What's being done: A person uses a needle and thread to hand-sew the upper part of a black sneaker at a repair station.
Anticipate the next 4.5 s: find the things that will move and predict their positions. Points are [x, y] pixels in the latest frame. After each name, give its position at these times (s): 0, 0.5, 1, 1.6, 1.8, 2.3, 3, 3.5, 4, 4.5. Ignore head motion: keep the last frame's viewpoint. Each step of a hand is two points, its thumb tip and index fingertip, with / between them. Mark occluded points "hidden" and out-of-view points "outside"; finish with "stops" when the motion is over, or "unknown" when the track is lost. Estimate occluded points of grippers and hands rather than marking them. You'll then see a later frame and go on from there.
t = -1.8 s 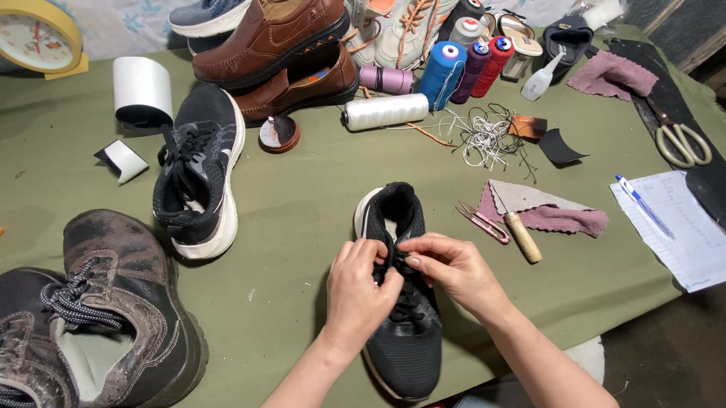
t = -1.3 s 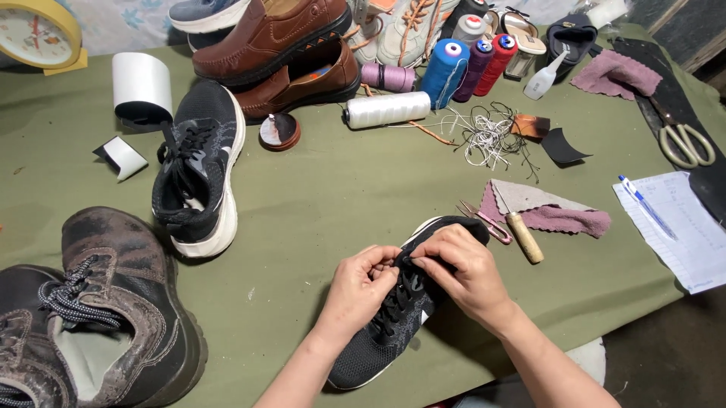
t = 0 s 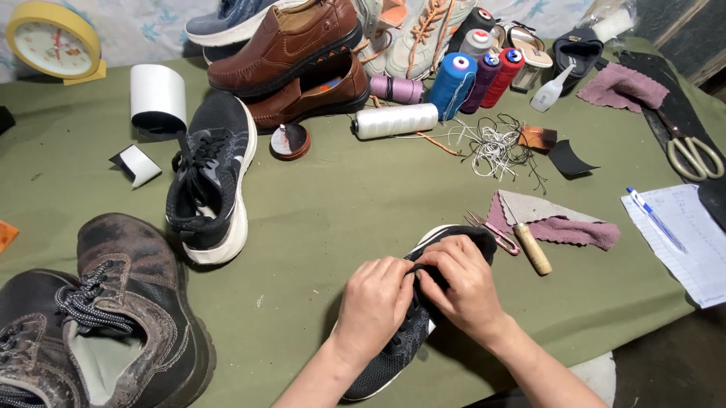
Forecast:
left hand: [409, 275]/[410, 275] [401, 271]/[403, 266] [405, 271]/[403, 272] [402, 272]/[398, 275] [407, 274]/[406, 275] [398, 273]/[395, 275] [399, 270]/[399, 272] [421, 284]/[415, 301] [415, 281]/[422, 283] [405, 268]/[400, 273]
right hand: [419, 267]/[423, 264] [415, 268]/[410, 256] [413, 259]/[416, 259] [411, 265]/[414, 259] [415, 269]/[420, 265] [412, 272]/[409, 261] [415, 269]/[412, 261] [430, 278]/[431, 271] [431, 283]/[437, 278] [416, 278]/[414, 271]

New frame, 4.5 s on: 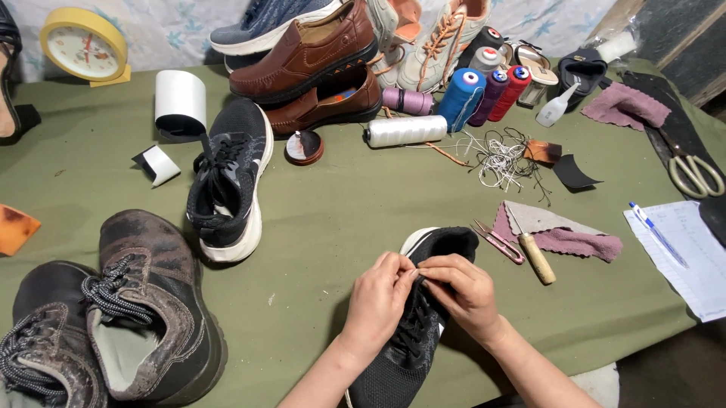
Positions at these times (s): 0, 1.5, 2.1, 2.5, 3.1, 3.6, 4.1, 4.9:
black sneaker with white sole: [414, 320] [408, 317] [409, 318] [409, 317] [409, 316] [406, 315] [406, 316] [407, 302]
sewing needle with black thread: hidden [458, 266] [449, 259] [451, 256] [447, 256] hidden hidden hidden
left hand: [414, 271]/[409, 276] [403, 268]/[399, 279] [418, 276]/[411, 286] [406, 259]/[405, 269] [434, 284]/[431, 280] [424, 277]/[422, 275] [418, 294]/[420, 286] [396, 260]/[404, 266]
right hand: [424, 281]/[423, 274] [455, 271]/[451, 270] [457, 256]/[442, 256] [456, 253]/[444, 246] [453, 255]/[442, 250] [447, 295]/[452, 282] [439, 284]/[444, 272] [406, 291]/[420, 253]

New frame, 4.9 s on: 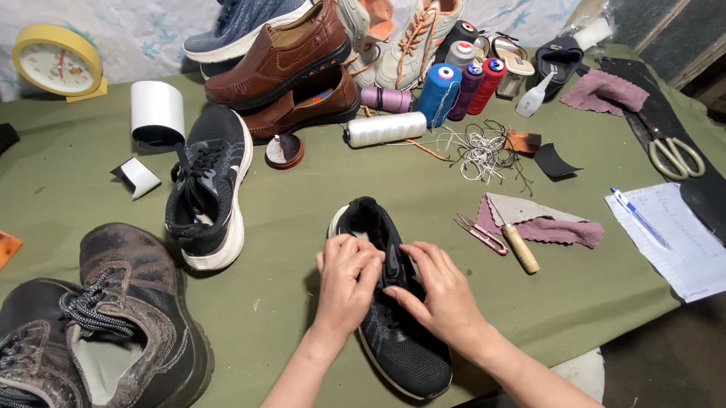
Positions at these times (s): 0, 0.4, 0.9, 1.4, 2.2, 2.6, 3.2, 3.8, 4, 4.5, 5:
black sneaker with white sole: [390, 299] [397, 281] [397, 269] [414, 284] [425, 277] stops
left hand: [377, 258]/[387, 264] [368, 266]/[378, 273] [370, 251]/[367, 227] [394, 281]/[399, 255] [401, 250]/[408, 250] [406, 252]/[411, 247] [416, 257]/[415, 254] [414, 253]/[411, 251] [414, 253]/[414, 251] [412, 255]/[411, 250] [412, 259]/[413, 253]
right hand: [389, 289]/[402, 250] [417, 272]/[393, 239] [389, 268]/[400, 242] [435, 251]/[420, 248] [439, 246]/[433, 241] [423, 253]/[424, 251] [420, 256]/[423, 252] [423, 255]/[422, 248] [423, 251]/[422, 248] [419, 250]/[423, 249] [425, 254]/[428, 253]

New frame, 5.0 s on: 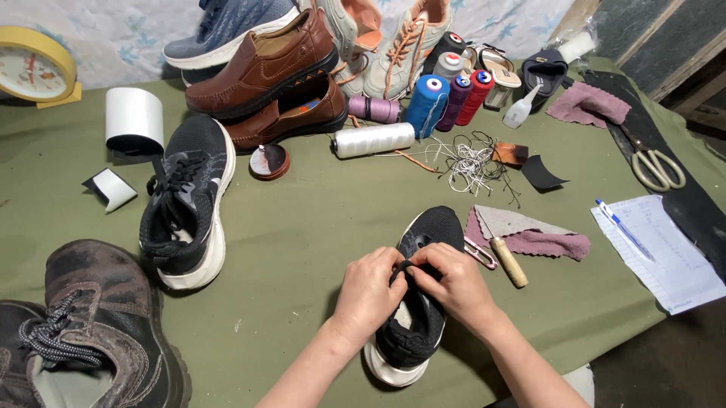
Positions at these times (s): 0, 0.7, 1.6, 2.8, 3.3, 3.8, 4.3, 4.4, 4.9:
awl with wooden handle: [505, 254] [505, 254] [505, 254] [505, 254] [506, 243] [451, 289] [447, 288] stops
right hand: [411, 269]/[414, 268] [406, 267]/[405, 260] [407, 273]/[402, 260] [427, 256]/[421, 248] [502, 250]/[498, 234] [456, 301]/[446, 275] [449, 298]/[442, 274] [448, 295]/[441, 271] [444, 297]/[436, 275]

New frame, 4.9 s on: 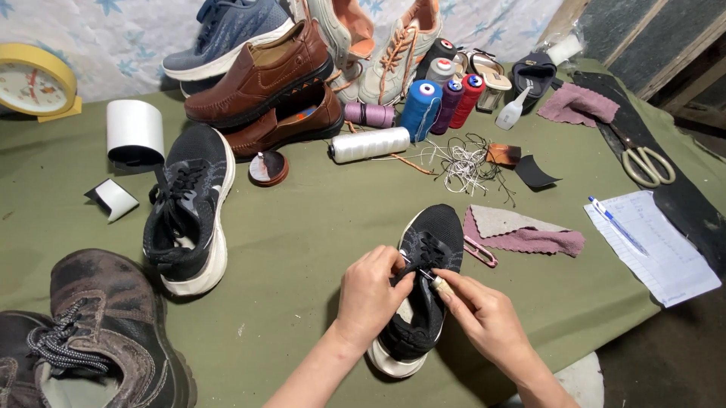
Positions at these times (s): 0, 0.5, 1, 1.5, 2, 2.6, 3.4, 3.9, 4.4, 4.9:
black sneaker with white sole: [415, 290] [415, 290] [414, 290] [415, 290] [413, 279] stops
awl with wooden handle: [444, 289] [445, 298] [467, 302] [508, 244] [506, 259] stops
sewing needle with black thread: hidden [408, 258] [402, 249] [396, 251] [385, 256] [398, 261] [417, 269] [417, 266] [432, 252] [435, 247]
left hand: [409, 275]/[397, 272] [408, 257]/[413, 259] [403, 244]/[403, 256] [380, 242]/[391, 246] [375, 242]/[379, 249] [385, 241]/[390, 248] [408, 277]/[401, 264] [417, 295]/[414, 254] [408, 277]/[406, 273] [393, 268]/[391, 272]
right hand: [443, 295]/[434, 275] [442, 309]/[436, 288] [464, 313]/[457, 294] [506, 249]/[512, 230] [441, 276]/[440, 279] [388, 304]/[417, 283] [422, 273]/[421, 264] [417, 267]/[418, 266] [439, 247]/[438, 250] [443, 246]/[443, 240]

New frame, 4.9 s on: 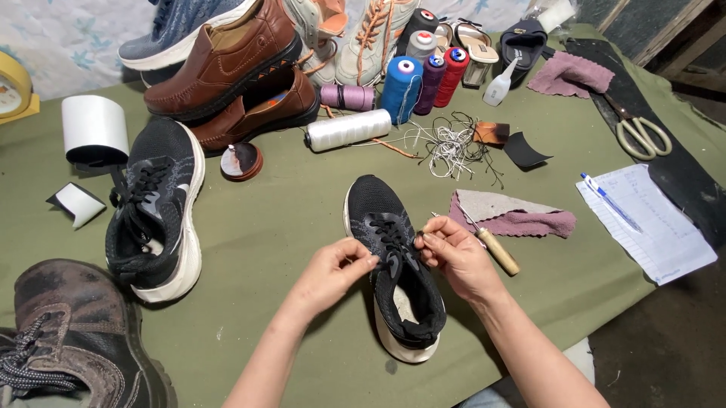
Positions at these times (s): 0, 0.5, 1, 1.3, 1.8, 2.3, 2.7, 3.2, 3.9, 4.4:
sewing needle with black thread: [417, 237] [408, 260] [400, 257] [396, 255] [393, 262] [398, 257] [402, 253] [404, 252] [402, 245] [398, 252]
left hand: [373, 262]/[372, 266] [378, 248]/[381, 257] [398, 266]/[401, 257] [397, 260]/[396, 258] [393, 261]/[378, 264] [390, 258]/[383, 274] [397, 266]/[384, 275] [383, 246]/[384, 258] [406, 262]/[398, 265] [391, 256]/[389, 255]
right hand: [425, 235]/[426, 229] [406, 268]/[404, 237] [393, 262]/[388, 257] [402, 250]/[399, 257] [396, 264]/[401, 264] [396, 252]/[388, 261] [406, 250]/[412, 257] [407, 251]/[415, 257] [412, 240]/[400, 237] [405, 248]/[404, 254]

